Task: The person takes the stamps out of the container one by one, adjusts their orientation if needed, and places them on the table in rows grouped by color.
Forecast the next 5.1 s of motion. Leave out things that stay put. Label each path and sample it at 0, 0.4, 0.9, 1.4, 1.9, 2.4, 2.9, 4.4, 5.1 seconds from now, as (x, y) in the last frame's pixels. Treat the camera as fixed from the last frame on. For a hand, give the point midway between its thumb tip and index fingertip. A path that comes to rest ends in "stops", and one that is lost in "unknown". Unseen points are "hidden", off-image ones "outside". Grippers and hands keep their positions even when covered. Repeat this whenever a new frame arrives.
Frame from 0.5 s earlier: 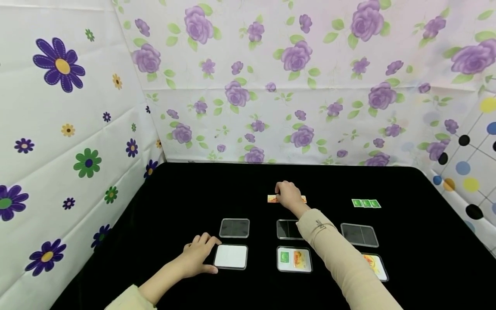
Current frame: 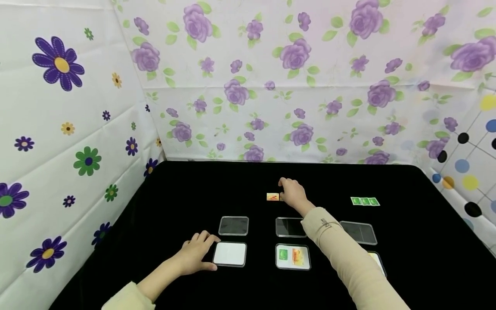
left hand: (217, 252) (216, 253) (219, 251) (232, 242) (247, 238) (257, 243) (266, 244) (275, 254) (277, 253)
right hand: (276, 189) (279, 189) (281, 189) (282, 194) (282, 199) (287, 209) (289, 228) (304, 242) (297, 243)

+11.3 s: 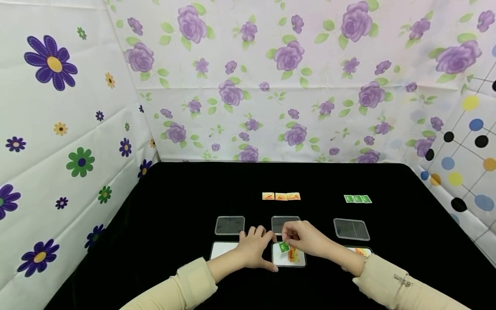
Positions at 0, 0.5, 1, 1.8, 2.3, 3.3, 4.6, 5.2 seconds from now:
green stamp: (284, 247) (291, 240) (302, 230) (312, 217) (323, 210) (337, 200) (341, 197) (341, 199)
right hand: (282, 240) (288, 233) (299, 224) (309, 212) (321, 204) (334, 195) stops

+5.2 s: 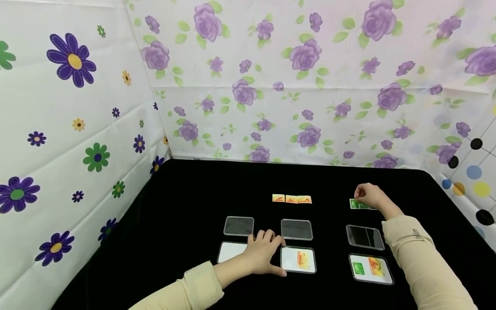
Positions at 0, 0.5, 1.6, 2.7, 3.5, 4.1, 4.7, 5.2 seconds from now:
right hand: (350, 199) (350, 199) (351, 198) (357, 199) (355, 200) (347, 205) (338, 215) (333, 224)

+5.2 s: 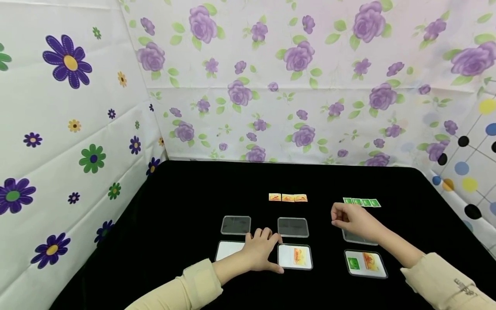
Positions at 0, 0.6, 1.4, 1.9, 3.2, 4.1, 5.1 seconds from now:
right hand: (328, 220) (320, 229) (307, 243) (301, 248) (298, 255) stops

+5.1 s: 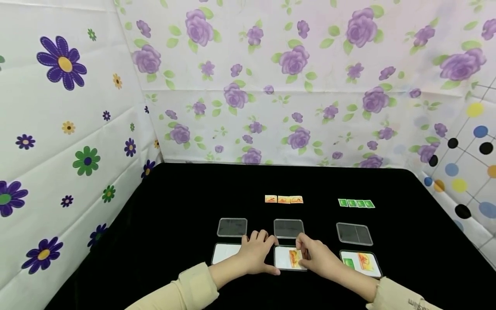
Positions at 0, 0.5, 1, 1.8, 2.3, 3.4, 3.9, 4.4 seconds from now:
orange-yellow stamp: (296, 258) (293, 258) (298, 258) (306, 252) (311, 240) (315, 213) (314, 206) (314, 203)
right hand: (294, 254) (289, 248) (291, 247) (298, 242) (303, 229) (307, 204) (308, 197) (307, 197)

